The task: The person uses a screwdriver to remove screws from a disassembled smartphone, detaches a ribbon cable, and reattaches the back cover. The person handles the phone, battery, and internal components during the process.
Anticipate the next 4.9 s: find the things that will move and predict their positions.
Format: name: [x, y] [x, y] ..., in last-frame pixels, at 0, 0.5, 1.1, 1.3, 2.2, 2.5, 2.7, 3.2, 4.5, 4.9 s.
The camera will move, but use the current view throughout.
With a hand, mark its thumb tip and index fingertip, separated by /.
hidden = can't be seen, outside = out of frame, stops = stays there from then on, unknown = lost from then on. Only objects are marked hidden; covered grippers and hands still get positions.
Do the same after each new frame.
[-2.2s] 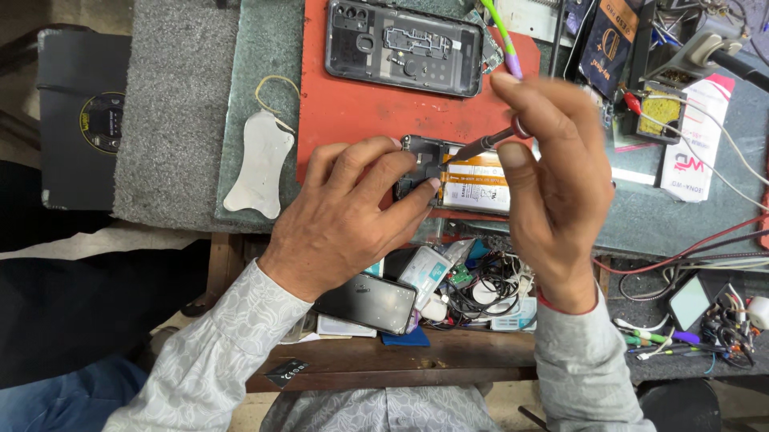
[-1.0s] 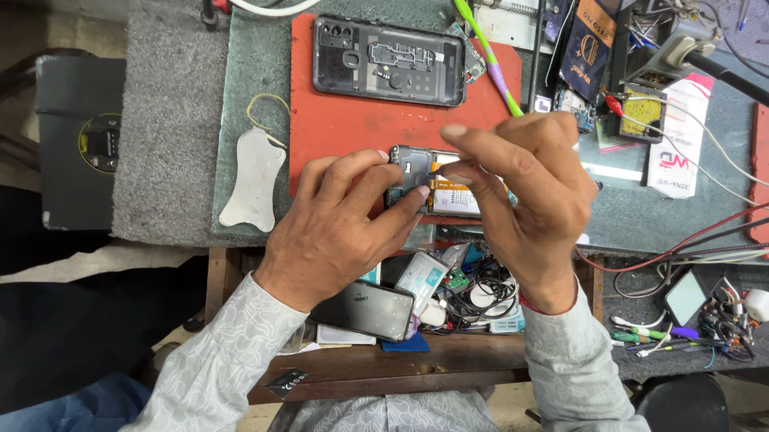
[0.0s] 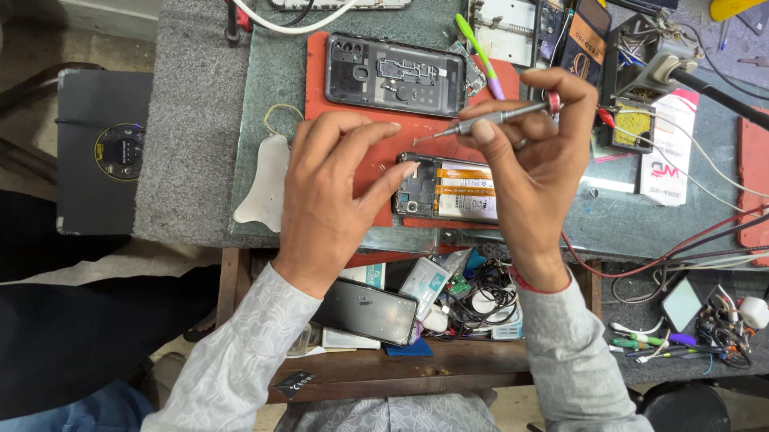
silver precision screwdriver with red cap: [490, 119] [475, 142] [484, 148] [486, 161] [460, 162] [453, 159] [447, 154] [441, 146] [443, 147] [482, 144]
left hand: [408, 170]/[388, 131] [410, 173]/[402, 156] [408, 170]/[404, 162] [409, 174]/[407, 157] [395, 155]/[393, 138] [393, 155]/[386, 144] [388, 148]/[372, 158] [370, 145]/[361, 158] [396, 156]/[377, 160] [405, 170]/[398, 162]
right hand: [479, 121]/[529, 88] [470, 140]/[511, 113] [468, 149]/[519, 124] [466, 168]/[520, 139] [449, 167]/[486, 125] [436, 162]/[465, 110] [452, 157]/[453, 106] [443, 146]/[445, 105] [431, 161]/[445, 106] [478, 146]/[515, 113]

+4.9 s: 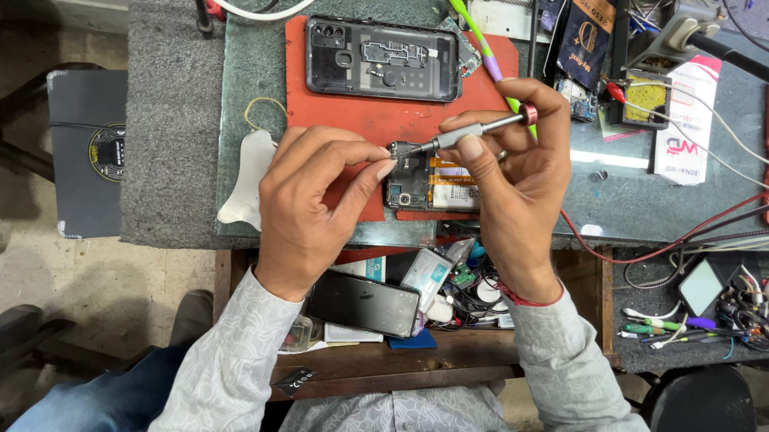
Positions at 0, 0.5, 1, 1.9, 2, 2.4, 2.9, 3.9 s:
silver precision screwdriver with red cap: [469, 132] [468, 138] [453, 165] [411, 168] hidden hidden hidden hidden
left hand: [387, 164]/[379, 156] [389, 169]/[379, 162] [369, 146]/[370, 116] [366, 149]/[368, 132] [364, 148]/[369, 131] [364, 144]/[371, 129] [369, 148]/[371, 131] [386, 164]/[385, 120]
right hand: [465, 135]/[504, 96] [465, 140]/[498, 108] [447, 165]/[489, 107] [422, 176]/[416, 126] [430, 176]/[401, 137] [406, 178]/[402, 139] [411, 169]/[406, 130] [439, 156]/[474, 89]

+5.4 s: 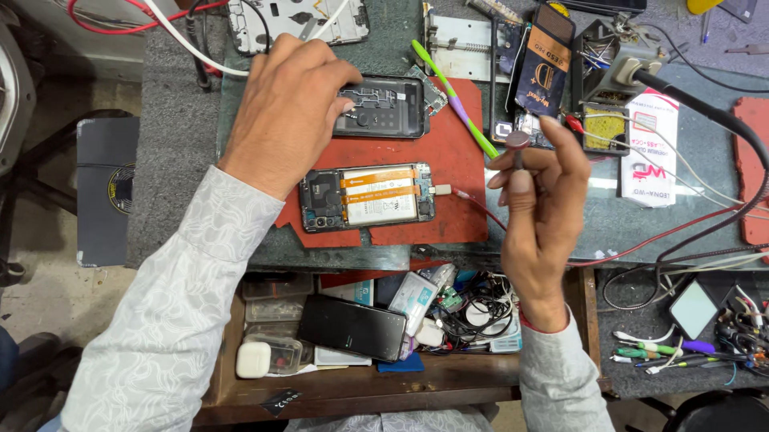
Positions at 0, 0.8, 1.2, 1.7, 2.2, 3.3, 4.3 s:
silver precision screwdriver with red cap: [517, 154] [485, 231] [480, 221] [476, 208] [465, 207] [493, 241] [418, 100]
small black phone speaker cover plate: [364, 96] [440, 182] [433, 182] [428, 187] [423, 188] [427, 182] hidden
left hand: [349, 105]/[354, 79] [423, 217]/[434, 185] [424, 221]/[439, 196] [402, 224]/[401, 156] [408, 222]/[417, 183] [422, 223]/[423, 198] [411, 221]/[411, 199]
right hand: [519, 174]/[545, 130] [429, 224]/[454, 164] [434, 219]/[443, 161] [434, 220]/[448, 148] [431, 225]/[429, 151] [480, 228]/[456, 197] [404, 114]/[438, 74]

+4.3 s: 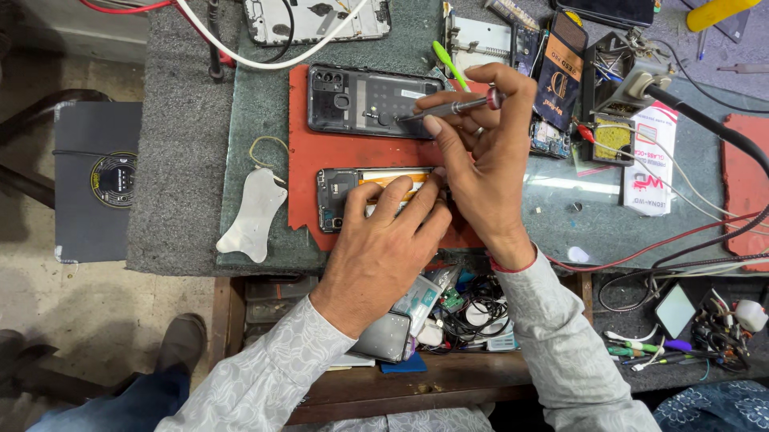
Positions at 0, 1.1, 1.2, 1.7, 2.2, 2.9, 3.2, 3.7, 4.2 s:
silver precision screwdriver with red cap: [452, 108] [512, 163] [512, 163] [517, 166] [518, 169] [495, 160] [491, 158] [491, 147] [485, 147]
left hand: [432, 232]/[434, 209] [447, 230]/[445, 197] [446, 232]/[444, 199] stops
right hand: [433, 121]/[478, 83] [491, 166]/[543, 144] [493, 167]/[543, 146] [496, 168]/[550, 148] [496, 172]/[551, 154] [488, 154]/[499, 117] [491, 145]/[496, 117] [484, 159]/[501, 105] [483, 148]/[503, 102]

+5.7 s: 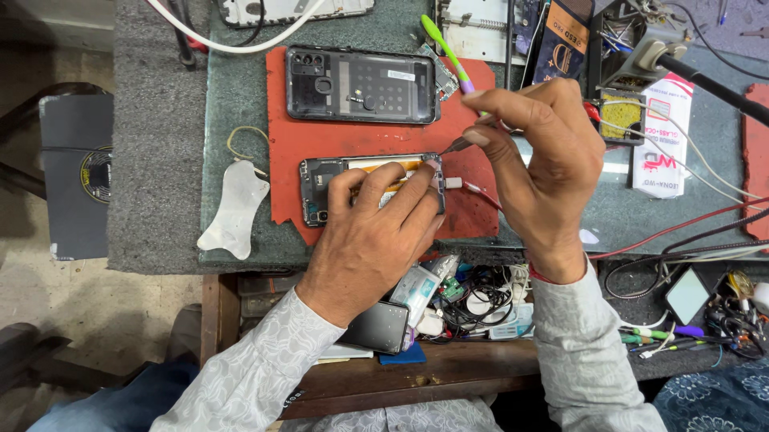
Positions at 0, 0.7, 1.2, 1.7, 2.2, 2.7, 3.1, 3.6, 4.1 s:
silver precision screwdriver with red cap: [469, 138] [443, 67] [520, 194] [507, 199] [506, 199] [506, 201] [493, 214] [469, 208] [466, 207]
left hand: [437, 221]/[431, 196] [438, 219]/[424, 199] [440, 230]/[431, 194] [444, 225]/[440, 184] [444, 225]/[437, 189] [440, 222]/[435, 188] [439, 223]/[434, 188] [437, 226]/[434, 198] [437, 226]/[434, 198]
right hand: [464, 127]/[477, 97] [415, 89]/[460, 32] [498, 195]/[567, 162] [475, 204]/[537, 172] [476, 204]/[538, 167] [479, 206]/[538, 178] [467, 218]/[518, 192] [481, 215]/[485, 175] [475, 208]/[473, 179]

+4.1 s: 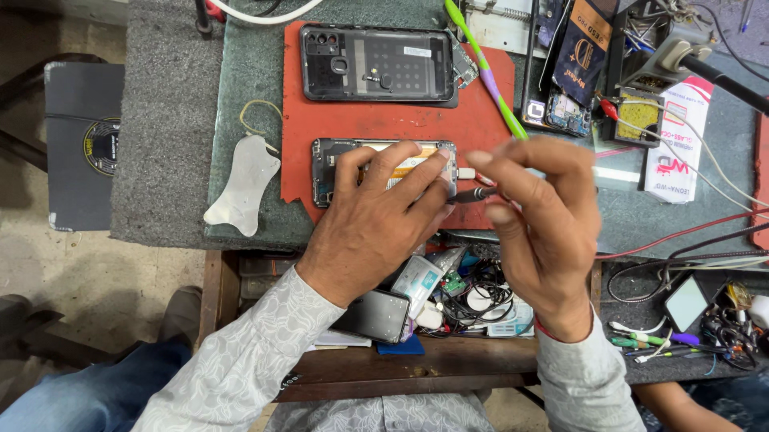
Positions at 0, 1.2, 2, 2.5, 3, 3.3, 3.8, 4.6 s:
silver precision screwdriver with red cap: [477, 193] [510, 156] [434, 26] [508, 25] [469, 42] [522, 87] [520, 157] [518, 163]
right hand: [485, 196]/[488, 165] [474, 173]/[523, 100] [403, 37]/[415, 30] [496, 13]/[493, 15] [445, 48]/[492, 19] [494, 90]/[564, 56] [503, 159]/[550, 143] [497, 160]/[547, 146]

